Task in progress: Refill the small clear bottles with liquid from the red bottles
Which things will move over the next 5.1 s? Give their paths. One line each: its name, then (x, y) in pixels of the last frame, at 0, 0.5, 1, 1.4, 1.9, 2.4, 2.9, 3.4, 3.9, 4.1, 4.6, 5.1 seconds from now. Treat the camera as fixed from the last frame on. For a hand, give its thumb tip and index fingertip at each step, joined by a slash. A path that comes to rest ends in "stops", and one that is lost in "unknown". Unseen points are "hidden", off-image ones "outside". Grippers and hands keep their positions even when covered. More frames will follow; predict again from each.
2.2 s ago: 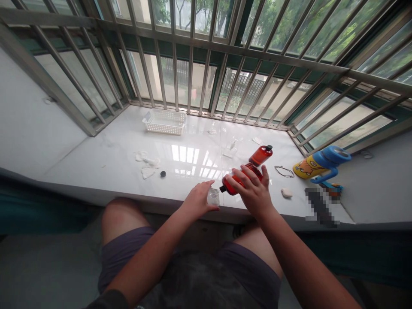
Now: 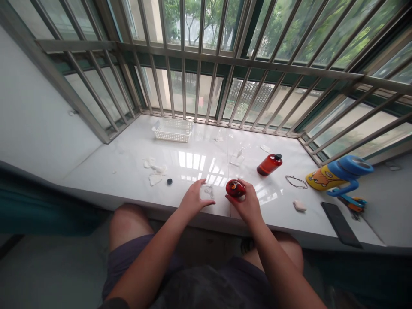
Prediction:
red bottle: (235, 190) (233, 186) (238, 185) (238, 185) (235, 185) (237, 185) (237, 186) (237, 187) (270, 190) stops
black bottle cap: (169, 181) (172, 180) (188, 179) (236, 197) (240, 179) (240, 180) (240, 181) (242, 182) (281, 183) stops
small white cap: hidden hidden hidden hidden hidden hidden hidden hidden hidden (165, 165) (198, 178) (200, 181)
left hand: (214, 203)/(207, 181) (176, 183)/(173, 175) (192, 180)/(185, 176) (230, 193)/(224, 189) (237, 195)/(235, 171) (238, 194)/(236, 172) (240, 194)/(236, 172) (234, 199)/(231, 173) (158, 172)/(162, 168) (170, 169)/(168, 164) (201, 182)/(199, 177) (200, 184)/(201, 180)
right hand: (229, 194)/(239, 180) (225, 192)/(235, 180) (234, 200)/(244, 188) (230, 204)/(232, 193) (239, 183)/(233, 175) (237, 184)/(240, 183) (243, 187)/(250, 187) (237, 185)/(245, 176) (268, 185)/(285, 177) (269, 188)/(287, 179) (247, 194)/(259, 184) (209, 193)/(211, 182)

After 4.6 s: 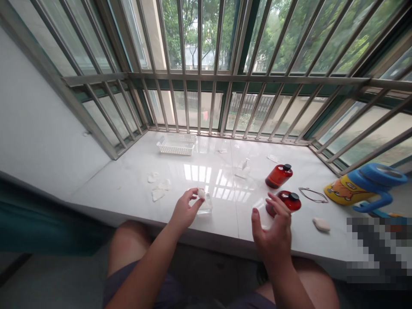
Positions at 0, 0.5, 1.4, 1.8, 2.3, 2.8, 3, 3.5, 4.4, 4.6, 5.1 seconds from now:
red bottle: (285, 203) (285, 203) (285, 203) (285, 203) (285, 203) (285, 203) (283, 197) (298, 197) (291, 186) stops
red bottle: (279, 177) (279, 177) (279, 177) (279, 177) (279, 177) (279, 177) (279, 177) (279, 177) (265, 174) (238, 175) (227, 185)
small clear square bottle: (205, 204) (205, 204) (205, 204) (206, 205) (205, 205) (208, 203) (223, 198) (253, 200) stops
small clear square bottle: (243, 170) (243, 170) (243, 170) (243, 170) (243, 170) (243, 170) (243, 170) (243, 168) (180, 175) stops
small white cap: (201, 193) (203, 196) (207, 200) (207, 201) (206, 201) (209, 199) (225, 195) (246, 169) stops
small white cap: (245, 164) (245, 164) (245, 164) (245, 164) (245, 164) (245, 164) (245, 164) (245, 163) (180, 172) (178, 170) (178, 169)
left hand: (203, 198)/(202, 192) (203, 199)/(204, 194) (212, 211)/(203, 189) (213, 211)/(203, 189) (213, 211)/(203, 189) (216, 210)/(208, 189) (232, 208)/(224, 185) (255, 170)/(239, 158) (186, 176)/(179, 166) (184, 174)/(177, 165) (186, 174)/(176, 164)
right hand: (254, 211)/(266, 200) (212, 210)/(213, 198) (206, 206)/(218, 194) (205, 212)/(220, 198) (207, 211)/(218, 199) (237, 208)/(243, 201) (270, 197)/(276, 188) (290, 191)/(293, 184) (261, 168)/(263, 164) (237, 174)/(235, 167) (261, 210)/(249, 184)

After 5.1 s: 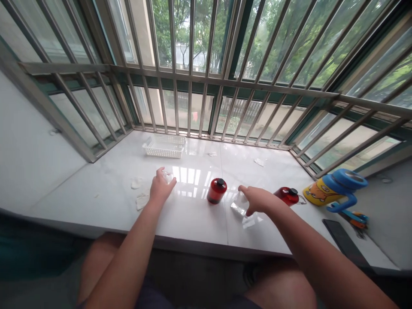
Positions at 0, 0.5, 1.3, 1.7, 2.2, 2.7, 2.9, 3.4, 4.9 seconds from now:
red bottle: (285, 197) (275, 203) (265, 179) stops
red bottle: (217, 191) (217, 191) (214, 191) (222, 212) (226, 213) stops
small clear square bottle: (241, 203) (234, 180) stops
small clear square bottle: (167, 177) (176, 195) (176, 196) (178, 194) stops
black bottle cap: (220, 182) (220, 182) (219, 182) (231, 204) (234, 204) stops
small white cap: (167, 173) (175, 192) (175, 193) (177, 191) stops
left hand: (175, 179)/(165, 168) (183, 197)/(175, 183) (184, 195)/(178, 190) (185, 195)/(180, 190) (187, 192)/(185, 189) (187, 192)/(184, 189) (186, 193)/(184, 189) (187, 193)/(181, 188) (185, 191)/(181, 191)
right hand: (250, 215)/(239, 189) (261, 188)/(266, 175) (213, 180)/(214, 176) (221, 201)/(227, 202) (226, 203)/(229, 205) (225, 204)/(231, 201) (224, 205)/(229, 201) (226, 204)/(233, 203) (227, 204)/(227, 201)

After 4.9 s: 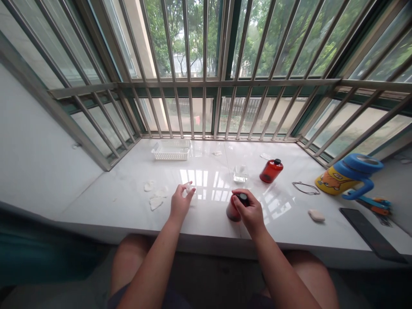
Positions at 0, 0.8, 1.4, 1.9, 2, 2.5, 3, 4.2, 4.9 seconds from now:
right hand: (235, 197)/(235, 194) (235, 197)/(238, 195) (235, 197)/(239, 194) stops

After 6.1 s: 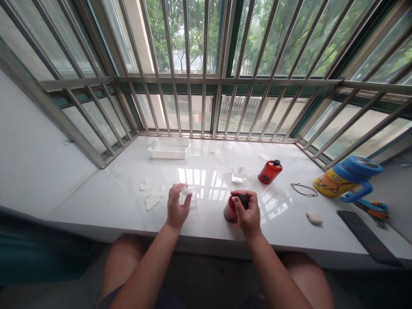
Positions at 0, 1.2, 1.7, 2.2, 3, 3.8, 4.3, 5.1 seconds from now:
black bottle cap: (243, 199) (243, 199) (243, 200) (244, 199) (243, 199) (240, 196) (230, 190) (171, 204)
small white cap: (186, 191) (174, 183) (180, 183) (167, 187) (162, 189) stops
left hand: (191, 194)/(188, 188) (177, 186)/(177, 182) (185, 188)/(185, 184) (170, 190)/(168, 181) (196, 196)/(202, 189) (243, 197)/(247, 195) (227, 192)/(229, 190) (168, 200)/(166, 206)
right hand: (236, 198)/(240, 195) (236, 199)/(239, 195) (236, 199)/(240, 195) (236, 199)/(240, 195) (238, 198)/(237, 196) (246, 198)/(237, 193) stops

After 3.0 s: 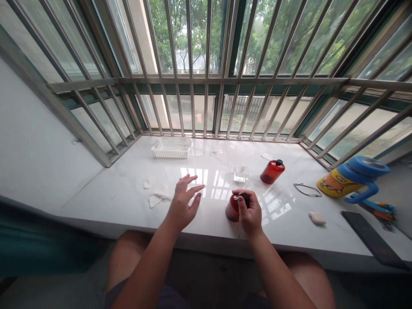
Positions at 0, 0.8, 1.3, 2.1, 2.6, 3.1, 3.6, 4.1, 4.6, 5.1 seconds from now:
small clear square bottle: (191, 198) (191, 198) (191, 198) (191, 198) (198, 197) (208, 208) stops
black bottle cap: (245, 198) (242, 195) (232, 189) (174, 202) stops
left hand: (198, 194)/(205, 187) (245, 196)/(249, 194) (229, 191)/(231, 189) (171, 198)/(169, 203) (207, 200)/(200, 188) (214, 215)/(210, 200) (214, 213)/(209, 197) (214, 214)/(209, 197) (216, 217)/(204, 196) (216, 217)/(204, 195)
right hand: (240, 197)/(239, 194) (248, 197)/(239, 192) (246, 196)/(240, 192) (245, 196)/(240, 196) (235, 201)/(241, 196) (228, 209)/(242, 194) stops

